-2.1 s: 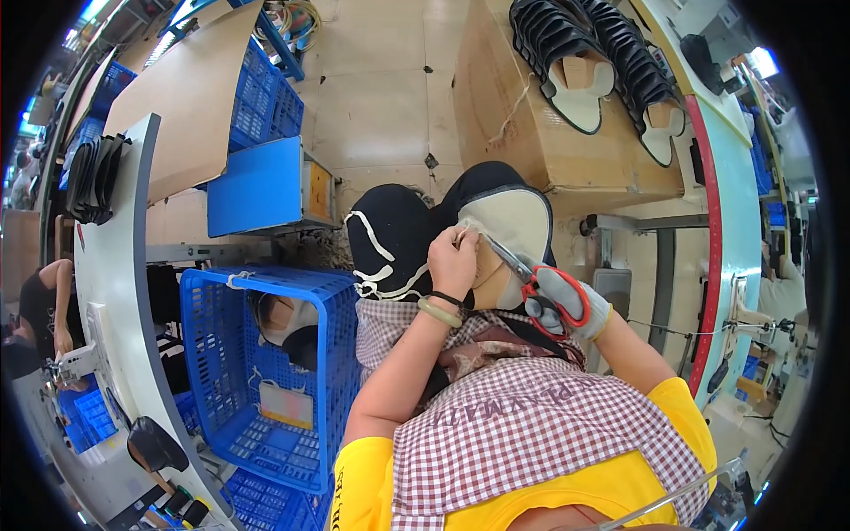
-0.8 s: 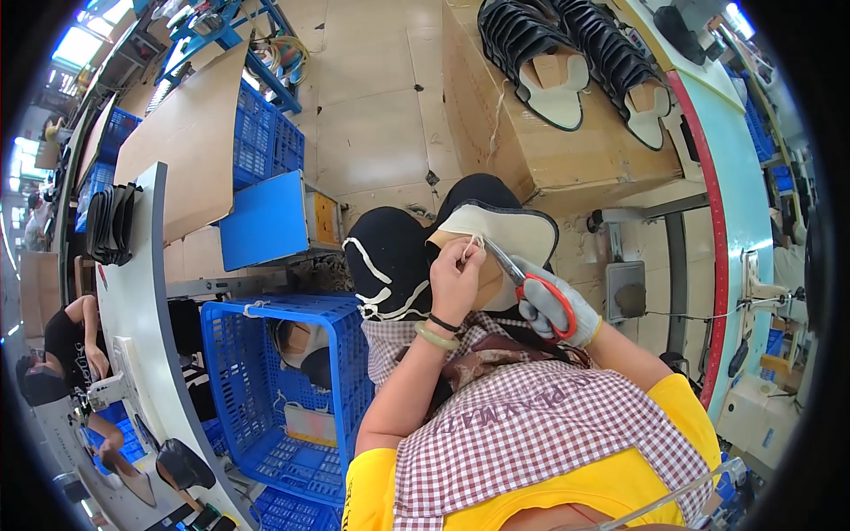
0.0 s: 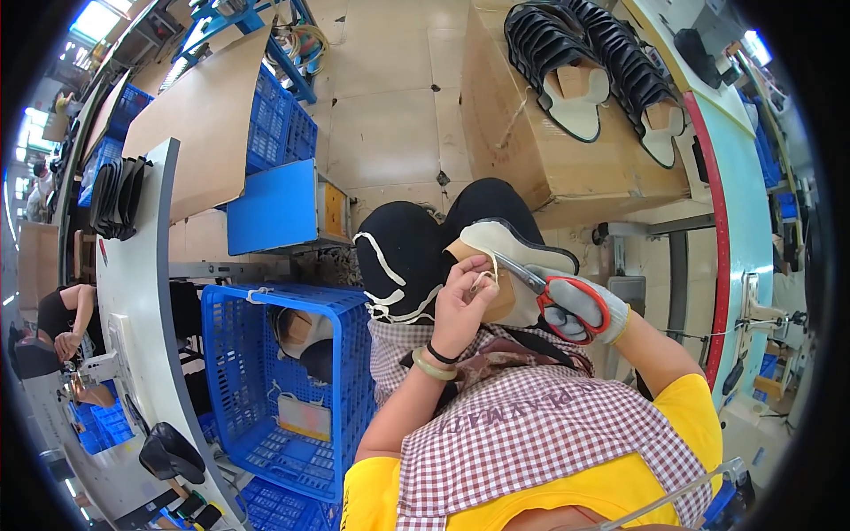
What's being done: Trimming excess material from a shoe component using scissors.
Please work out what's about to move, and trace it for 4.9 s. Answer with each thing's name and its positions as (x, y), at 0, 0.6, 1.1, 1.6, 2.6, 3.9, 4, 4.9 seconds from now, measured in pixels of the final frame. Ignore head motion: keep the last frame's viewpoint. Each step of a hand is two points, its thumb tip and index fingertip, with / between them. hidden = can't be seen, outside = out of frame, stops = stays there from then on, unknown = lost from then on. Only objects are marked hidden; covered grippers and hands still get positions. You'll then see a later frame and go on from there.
red-handled scissors: (545, 288) (529, 279) (525, 274) (523, 285) (511, 294) (511, 313) (510, 315) (520, 289)
black shoe upper with cream lining: (507, 265) (503, 261) (505, 261) (473, 244) (470, 257) (477, 257) (475, 257) (503, 248)
left hand: (495, 290)/(494, 288) (488, 301)/(489, 300) (452, 275)/(455, 270) (447, 230)/(453, 217) (453, 260)/(458, 239) (447, 286)/(438, 285) (456, 272)/(447, 273) (506, 322)/(502, 324)
right hand: (554, 287)/(531, 277) (536, 266)/(523, 286) (537, 256)/(517, 274) (539, 282)/(518, 303) (525, 288)/(491, 300) (508, 329)/(495, 316) (504, 334)/(494, 316) (536, 278)/(509, 291)

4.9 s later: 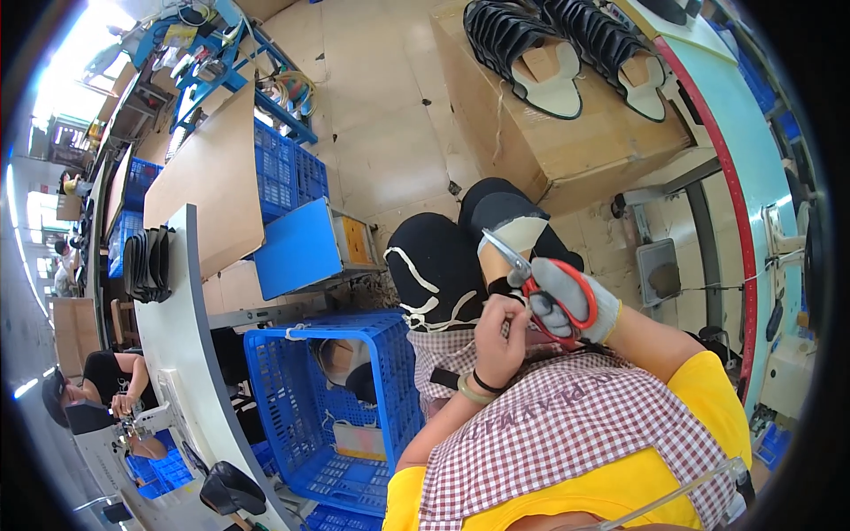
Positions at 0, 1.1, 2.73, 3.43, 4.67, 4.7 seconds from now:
red-handled scissors: (529, 279) (537, 211) hidden (465, 187) (499, 166) (505, 171)
black shoe upper with cream lining: (510, 243) (532, 271) (560, 89) stops
black shoe upper with cream lining: (351, 368) (351, 368) (379, 349) (329, 370) (458, 250) (465, 250)
left hand: (524, 314)/(521, 317) (484, 310)/(502, 288) (375, 393)/(369, 396) (353, 384)/(334, 371) (386, 270)/(408, 261) (391, 266)/(414, 256)
right hand: (541, 265)/(520, 284) (532, 232)/(507, 206) (667, 107)/(665, 108) (459, 206)/(449, 184) (491, 188)/(481, 162) (498, 188)/(489, 163)

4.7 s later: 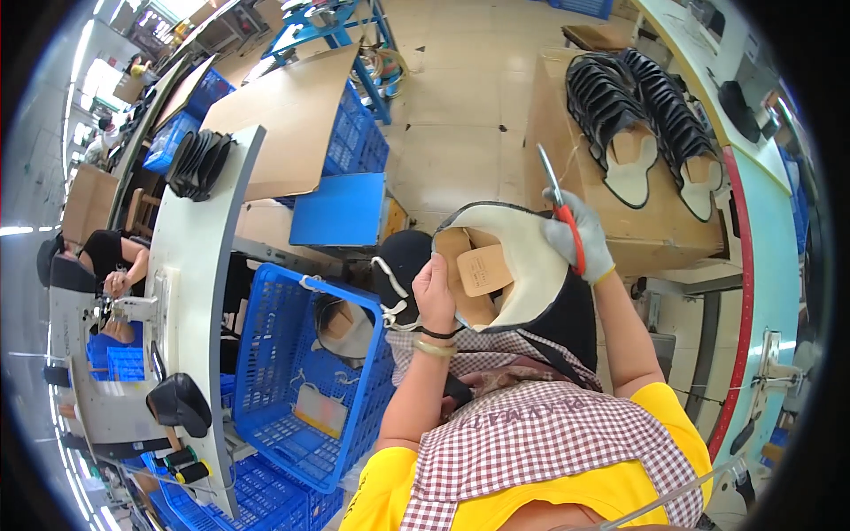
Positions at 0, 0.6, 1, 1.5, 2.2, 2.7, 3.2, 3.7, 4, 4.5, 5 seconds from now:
red-handled scissors: (562, 211) (578, 222) (573, 210) (576, 217) (567, 316) (552, 303) (539, 306) (546, 318) (546, 316) (545, 320) (546, 310)
black shoe upper with cream lining: (502, 265) (530, 265) (541, 269) (496, 245) (500, 239) (499, 242) (502, 240) (509, 243) (510, 244) (518, 246) (519, 249)
left hand: (435, 253)/(457, 253) (461, 256)/(477, 276) (517, 311)/(510, 300) (500, 287)/(496, 284) (503, 273)/(505, 267) (498, 284)/(498, 282) (490, 278)/(489, 277) (507, 284)/(511, 290) (513, 287)/(518, 293) (530, 301)/(534, 308) (533, 312)/(532, 317)
right hand: (551, 223)/(551, 199) (569, 225)/(577, 212) (563, 216)/(573, 207) (562, 220)/(571, 206) (585, 312)/(552, 301) (566, 296)/(533, 293) (551, 305)/(527, 296) (562, 311)/(536, 304) (563, 309)/(534, 304) (560, 310)/(540, 301) (565, 298)/(543, 289)

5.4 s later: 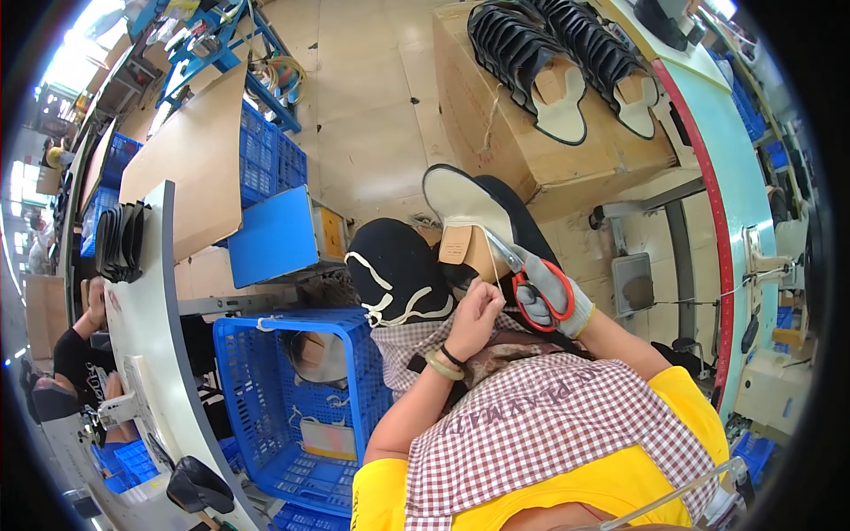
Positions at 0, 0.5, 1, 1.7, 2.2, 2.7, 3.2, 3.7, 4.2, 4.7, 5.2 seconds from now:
red-handled scissors: (523, 273) (528, 287) (529, 282) (553, 264) (542, 269) (540, 267) (540, 262) (540, 259) (528, 256) (512, 250) (538, 248)
black shoe upper with cream lining: (469, 223) (473, 246) (474, 243) (484, 253) (487, 255) (486, 255) (487, 255) (488, 252) (491, 252) (488, 245) (479, 235)
left hand: (500, 299)/(497, 303) (478, 328)/(475, 326) (484, 262)/(476, 264) (502, 276)/(502, 276) (496, 264)/(497, 270) (499, 257)/(500, 268) (496, 259)/(501, 269) (499, 264)/(502, 273) (513, 272)/(513, 282) (499, 265)/(497, 267) (470, 239)/(471, 232)
right hand: (531, 261)/(511, 254) (536, 283)/(518, 272) (539, 278)/(519, 269) (559, 249)/(538, 266) (543, 263)/(533, 269) (542, 263)/(531, 263) (541, 264)/(531, 260) (538, 255)/(535, 260) (524, 258)/(526, 264) (511, 244)/(514, 259) (548, 244)/(529, 255)

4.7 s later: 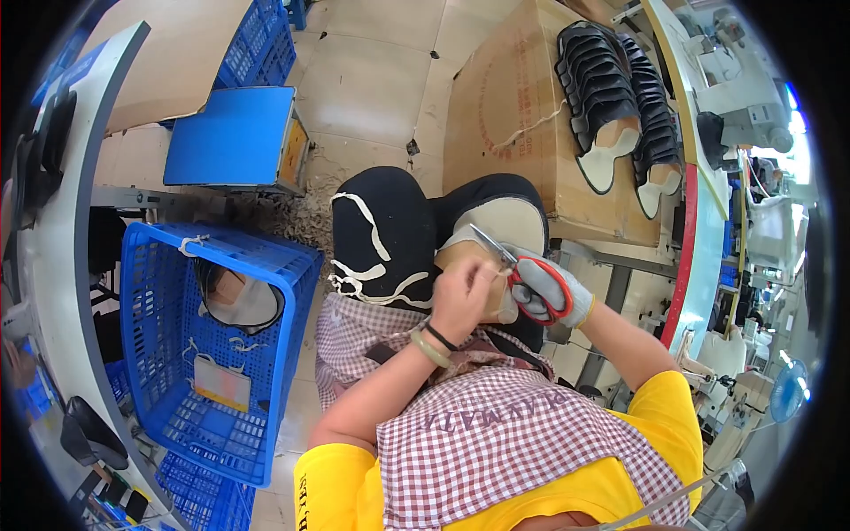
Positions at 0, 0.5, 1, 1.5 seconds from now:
red-handled scissors: (518, 268) (537, 275) (529, 281) (520, 290)
black shoe upper with cream lining: (494, 252) (490, 238) stops
left hand: (499, 278)/(493, 277) (480, 238)/(484, 231) (481, 215)/(484, 220) (493, 212)/(491, 224)
right hand: (523, 264)/(513, 276) (552, 277)/(523, 276) (536, 287)/(516, 274) (530, 291)/(514, 300)

